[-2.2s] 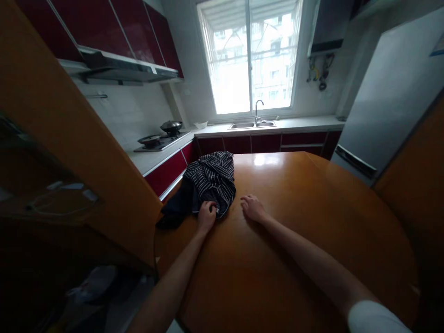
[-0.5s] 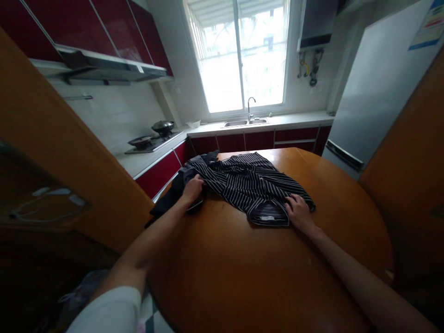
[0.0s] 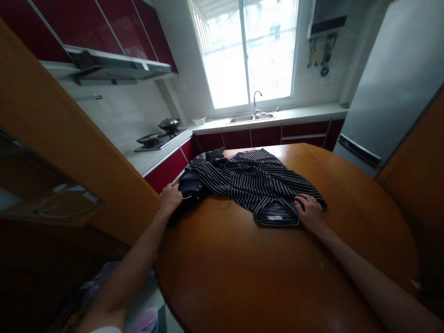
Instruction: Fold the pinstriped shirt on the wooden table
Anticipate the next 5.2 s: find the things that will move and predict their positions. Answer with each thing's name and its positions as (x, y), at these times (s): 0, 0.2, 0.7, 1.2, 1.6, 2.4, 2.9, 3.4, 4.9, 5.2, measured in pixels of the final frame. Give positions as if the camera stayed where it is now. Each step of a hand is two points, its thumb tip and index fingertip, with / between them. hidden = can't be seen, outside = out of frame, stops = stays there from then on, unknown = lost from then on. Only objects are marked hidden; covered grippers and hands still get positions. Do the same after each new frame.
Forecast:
black pinstriped shirt: (258, 182) (258, 182) (258, 182) (263, 194) (265, 192) (266, 192) (267, 191) (266, 195) (270, 213) (268, 211)
right hand: (296, 201)/(294, 199) (291, 207)/(290, 204) (304, 224)/(302, 224) (303, 202)/(300, 194) (346, 192)/(344, 192) (319, 199)/(321, 198) (372, 173)/(368, 172) (332, 216)/(329, 216) (318, 210)/(317, 200) (314, 193)/(316, 189)

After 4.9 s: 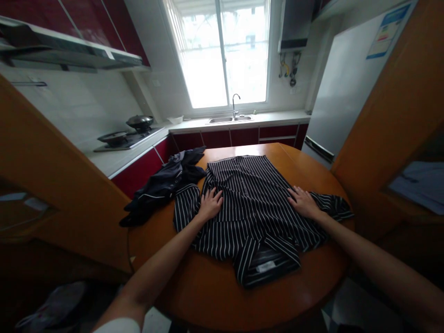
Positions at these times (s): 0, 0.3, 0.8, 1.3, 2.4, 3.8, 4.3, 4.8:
black pinstriped shirt: (250, 203) (248, 203) (245, 206) (251, 200) stops
left hand: (222, 198)/(221, 191) (210, 183)/(212, 178) unknown
right hand: (289, 198)/(289, 190) (286, 185)/(288, 181) (271, 163)/(272, 164) (274, 155)/(276, 156) (294, 221)/(286, 212) (257, 200)/(254, 189) (265, 192)/(270, 184) (270, 181)/(274, 175)

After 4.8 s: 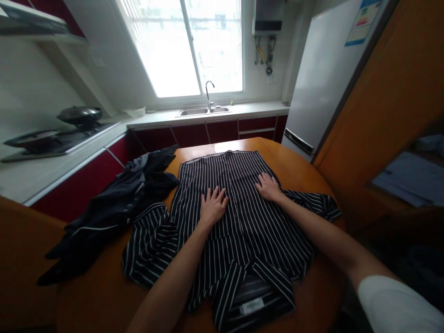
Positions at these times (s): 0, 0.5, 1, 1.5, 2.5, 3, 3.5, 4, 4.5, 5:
left hand: (227, 198)/(224, 189) (224, 197)/(219, 189) (217, 196)/(206, 191) (213, 196)/(206, 192) (212, 199)/(212, 198) (206, 202)/(202, 202) (163, 221)/(162, 226) (163, 226)/(160, 229) (181, 223)/(173, 228) (169, 223)/(163, 227)
right hand: (256, 184)/(260, 176) (235, 190)/(237, 182) stops

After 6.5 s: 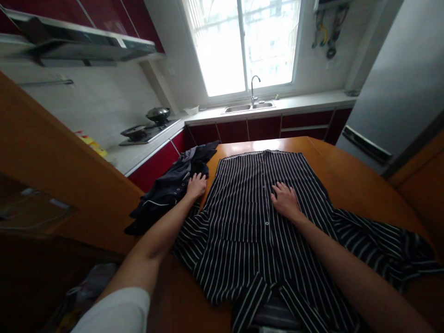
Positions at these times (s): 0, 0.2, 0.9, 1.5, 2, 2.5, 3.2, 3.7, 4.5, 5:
left hand: (206, 180)/(206, 176) (202, 181)/(203, 177) (230, 166)/(228, 162) (256, 170)/(257, 164) (244, 160)/(243, 156) (237, 160)/(235, 157) (243, 168)/(240, 162) (241, 201)/(238, 189) (253, 220)/(250, 205) (233, 320)/(266, 322)
right hand: (272, 194)/(273, 187) (273, 194)/(273, 187) (272, 194)/(272, 186) (265, 180)/(267, 172) (266, 159)/(268, 154) (279, 157)/(281, 152) (287, 165)/(290, 159) (289, 202)/(291, 190) (280, 220)/(279, 205) outside/(304, 315)

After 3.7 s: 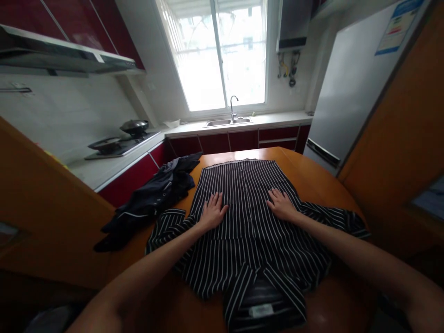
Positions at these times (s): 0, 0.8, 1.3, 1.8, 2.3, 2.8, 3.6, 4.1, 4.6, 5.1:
left hand: (227, 205)/(222, 195) (238, 220)/(235, 207) (224, 309)/(253, 300) (209, 319)/(242, 311) (251, 256)/(255, 236) (249, 258)/(255, 238) (237, 230)/(236, 214) (225, 217)/(221, 206) (223, 215)/(222, 206) (226, 216)/(225, 206)
right hand: (268, 201)/(269, 192) (261, 217)/(260, 205) (311, 308)/(282, 287) outside/(286, 312) (288, 263)/(285, 239) (281, 244)/(279, 227) unknown

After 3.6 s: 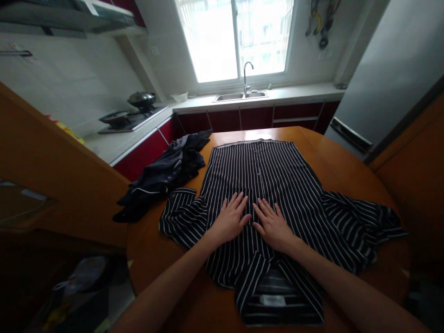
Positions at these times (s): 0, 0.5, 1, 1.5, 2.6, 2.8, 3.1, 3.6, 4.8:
left hand: (249, 213)/(248, 197) (237, 198)/(232, 187) (234, 197)/(233, 187) (237, 198)/(237, 187) (230, 193)/(221, 185) (230, 195)/(223, 186) (203, 184)/(206, 179) (172, 208)/(169, 209) (200, 206)/(210, 196)

